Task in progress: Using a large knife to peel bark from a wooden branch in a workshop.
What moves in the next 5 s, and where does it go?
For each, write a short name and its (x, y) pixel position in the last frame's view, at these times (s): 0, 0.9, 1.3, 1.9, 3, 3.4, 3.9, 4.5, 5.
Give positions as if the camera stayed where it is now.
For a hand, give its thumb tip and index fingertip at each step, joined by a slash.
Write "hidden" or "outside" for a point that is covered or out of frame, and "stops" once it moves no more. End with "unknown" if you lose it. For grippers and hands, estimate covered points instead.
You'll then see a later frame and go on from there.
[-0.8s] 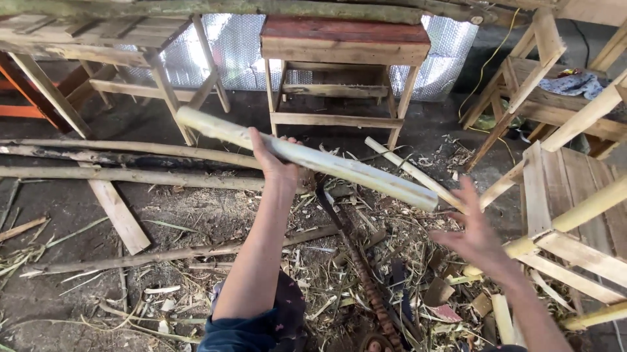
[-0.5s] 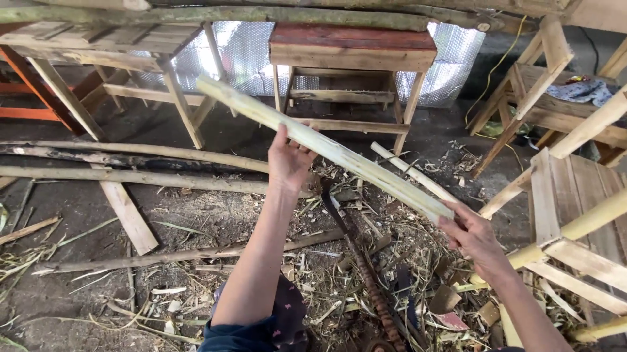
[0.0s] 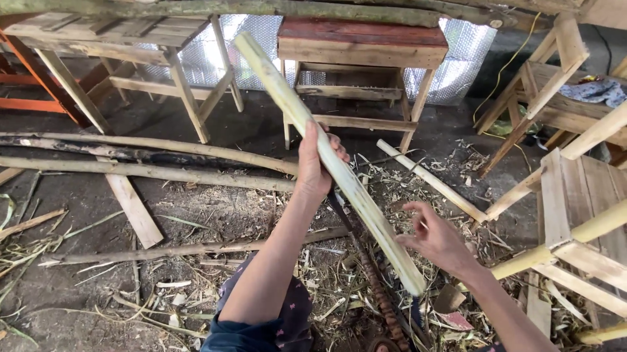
pale peeled wooden branch: (331, 161) (357, 181) (321, 152) (324, 158) (349, 183) (352, 184) (398, 213) (393, 217) (399, 228)
left hand: (308, 122)/(323, 129) (336, 134)/(356, 143) (291, 127)/(313, 130) (294, 130)/(314, 132) (348, 153)/(358, 164) (351, 149)/(357, 153) (403, 194)/(407, 193) (397, 207)/(402, 211) (420, 226)/(415, 219)
right hand: (393, 233)/(404, 208) (404, 221)/(405, 210) (397, 230)/(406, 219) (402, 232)/(402, 230) outside outside (416, 211)/(431, 199) (506, 212)/(507, 194) (437, 204)/(443, 204)

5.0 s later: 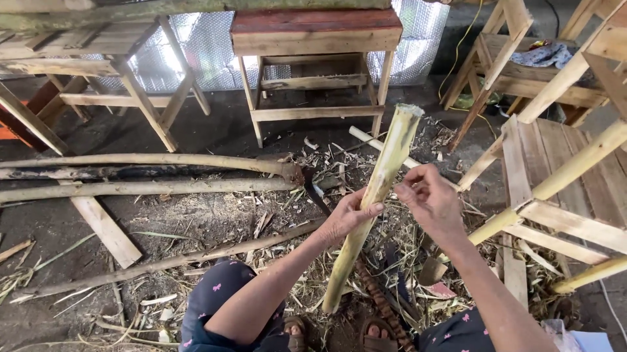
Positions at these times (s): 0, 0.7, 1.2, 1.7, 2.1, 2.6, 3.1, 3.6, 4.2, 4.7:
pale peeled wooden branch: (368, 210) (298, 179) (268, 172) (257, 168) (260, 165) (276, 183) (297, 214) (313, 229) (334, 207) (324, 213)
long-handled hooked knife: (359, 264) (353, 256) (359, 253) (368, 211) (397, 199) (450, 301) (421, 339) (380, 315) (379, 303) (373, 293)
left hand: (387, 206)/(383, 200) (316, 177)/(304, 160) (284, 162)/(266, 157) (273, 157)/(261, 160) (277, 152)/(260, 147) (288, 165)/(280, 166) (309, 197)/(299, 202) (317, 204)/(304, 202) (335, 181)/(330, 184) (326, 188)/(318, 190)
right hand: (400, 183)/(406, 183) (365, 289)/(373, 275) (363, 274)/(369, 269) (376, 241)/(383, 229) (396, 208)/(393, 197) (457, 323)/(445, 297) (413, 321)/(409, 306) (366, 297)/(364, 303) (369, 279)/(371, 288) (364, 277)/(364, 281)

